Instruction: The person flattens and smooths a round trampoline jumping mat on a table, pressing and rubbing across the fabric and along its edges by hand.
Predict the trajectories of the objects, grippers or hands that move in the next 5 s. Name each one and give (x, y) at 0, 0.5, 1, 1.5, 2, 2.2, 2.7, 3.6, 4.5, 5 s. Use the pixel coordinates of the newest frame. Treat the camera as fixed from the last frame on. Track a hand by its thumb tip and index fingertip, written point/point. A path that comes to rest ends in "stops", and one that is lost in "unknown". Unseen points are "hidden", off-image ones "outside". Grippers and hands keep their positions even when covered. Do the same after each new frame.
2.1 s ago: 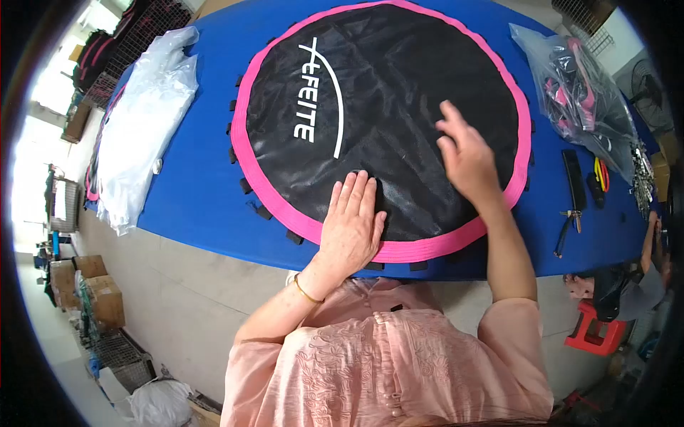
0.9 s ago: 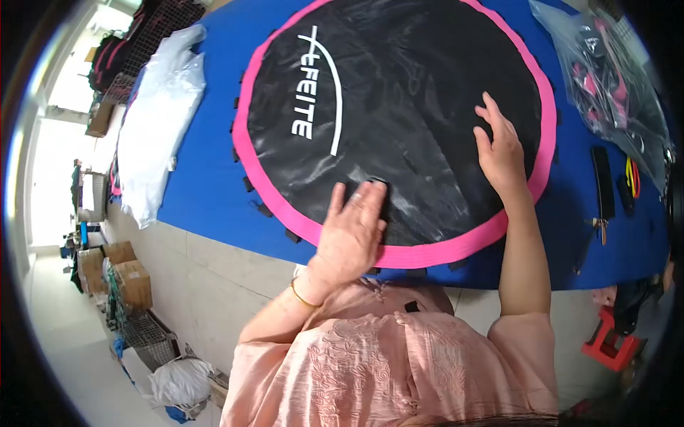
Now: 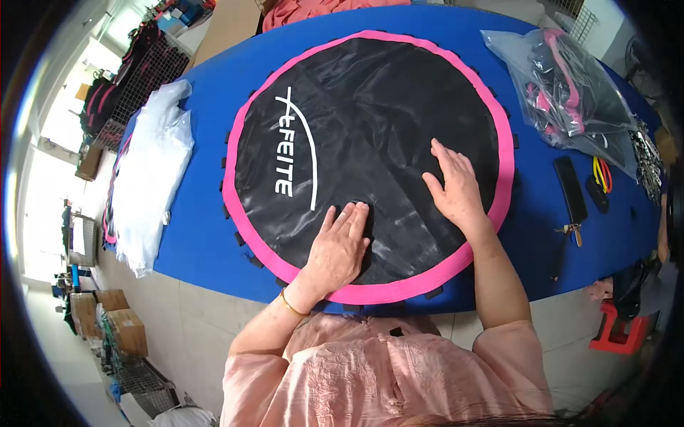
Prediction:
left hand: (365, 240)/(363, 204) (359, 147)/(360, 123) (360, 163)/(367, 136) (407, 191)/(416, 162) (348, 120)/(345, 100) (385, 127)/(383, 104) (369, 117)/(365, 98) (424, 215)/(434, 186) (393, 186)/(398, 159) (429, 268)/(445, 240)
right hand: (430, 174)/(436, 140) (436, 167)/(439, 138) (439, 160)/(443, 133) unknown

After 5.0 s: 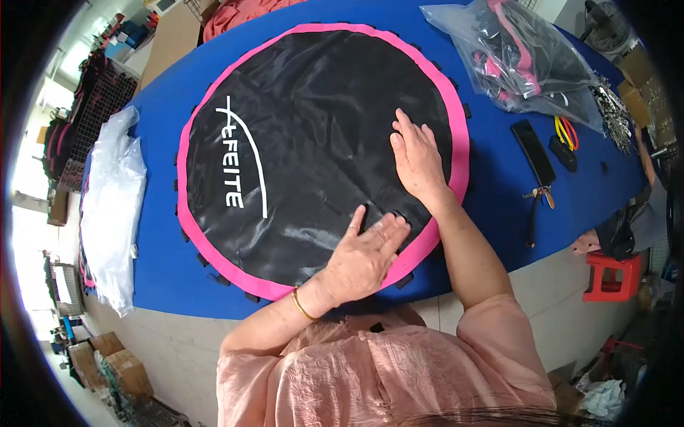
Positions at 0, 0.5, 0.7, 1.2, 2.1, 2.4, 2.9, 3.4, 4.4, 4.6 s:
small black oval piece: (393, 219) (380, 211) hidden hidden hidden hidden hidden hidden hidden hidden
left hand: (394, 258)/(404, 226) (378, 247)/(387, 214) (364, 229)/(370, 197) (278, 152)/(271, 132) (208, 197)/(198, 182) (209, 194)/(200, 178) (221, 232)/(209, 212) (213, 210)/(203, 194) (229, 242)/(215, 222) (213, 218)/(203, 199)

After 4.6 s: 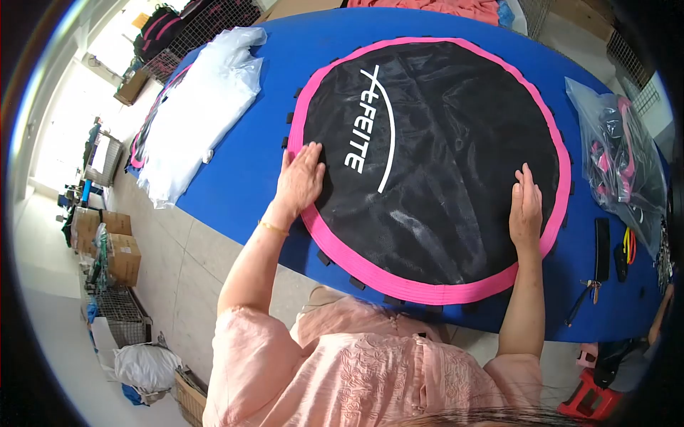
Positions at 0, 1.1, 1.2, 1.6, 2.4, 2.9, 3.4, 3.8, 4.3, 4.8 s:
left hand: (320, 166)/(317, 144) (415, 226)/(421, 194) (409, 231)/(415, 198) (419, 195)/(425, 165) (469, 165)/(474, 140) (485, 208)/(496, 182) (435, 122)/(431, 100) (479, 139)/(479, 117) (477, 152)/(478, 128) (434, 138)/(435, 116)

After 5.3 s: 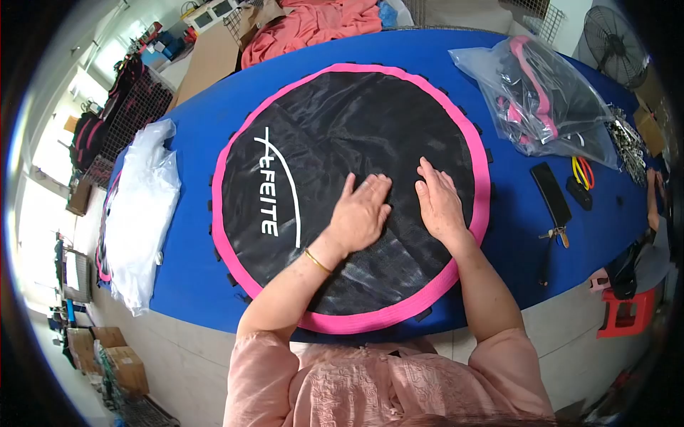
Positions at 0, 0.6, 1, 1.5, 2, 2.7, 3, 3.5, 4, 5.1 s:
left hand: (386, 207)/(387, 179) (402, 165)/(398, 141) (322, 148)/(315, 132) (377, 191)/(378, 164) (390, 196)/(390, 169) (353, 207)/(353, 180) (327, 196)/(323, 172) (386, 228)/(391, 199) (381, 189)/(381, 163) (388, 211)/(393, 185)

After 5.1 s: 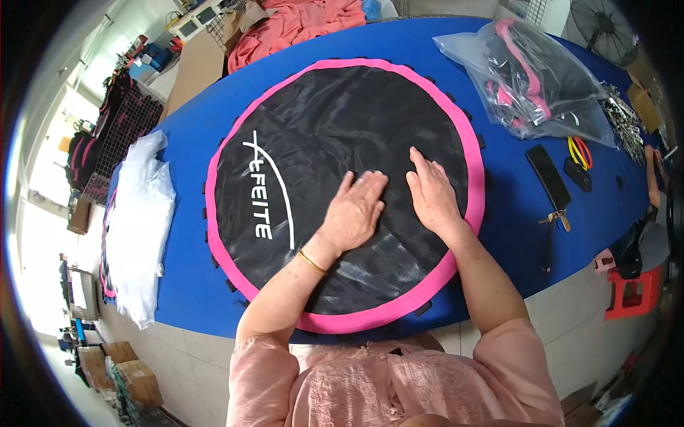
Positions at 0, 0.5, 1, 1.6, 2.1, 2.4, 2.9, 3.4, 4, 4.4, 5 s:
small black oval piece: hidden hidden hidden hidden hidden hidden hidden (411, 247) (367, 241) (336, 239) (365, 266)
left hand: (381, 206)/(384, 179) (373, 205)/(377, 179) (344, 161)/(340, 139) (324, 155)/(320, 136) (376, 228)/(383, 198) (308, 169)/(304, 150) (376, 250)/(385, 220) (410, 286)/(423, 254) (368, 275)/(374, 242) (342, 269)/(339, 237) (370, 302)/(371, 268)

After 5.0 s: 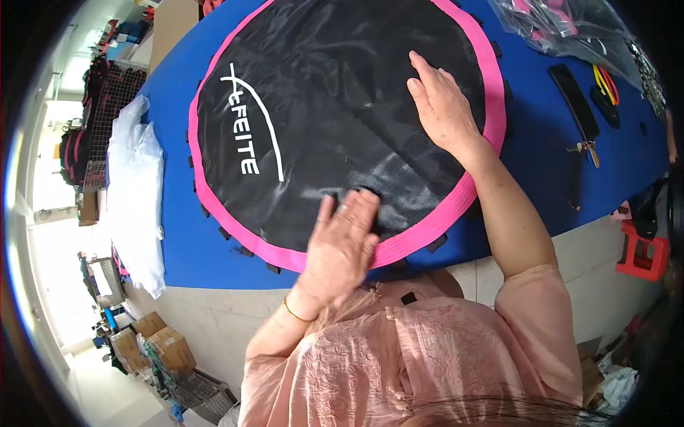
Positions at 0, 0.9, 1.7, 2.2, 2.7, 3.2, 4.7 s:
round black trampoline mat with pink edge: (345, 117) (345, 117) (345, 117) (343, 104) (334, 95) (328, 100) (321, 100)
small black oval piece: (366, 194) hidden (287, 173) (287, 173) (287, 173) (287, 173) hidden
left hand: (374, 238)/(372, 195) (298, 191)/(286, 161) (268, 210)/(265, 183) (245, 231)/(231, 213) (327, 270)/(307, 240) (263, 235)/(248, 220) (267, 240)/(256, 230)
right hand: (410, 80)/(413, 53) (415, 79)/(415, 55) (409, 89)/(406, 59) (390, 141)/(391, 106) (406, 65)/(398, 38) (319, 103)/(304, 76) (210, 169)/(184, 165)

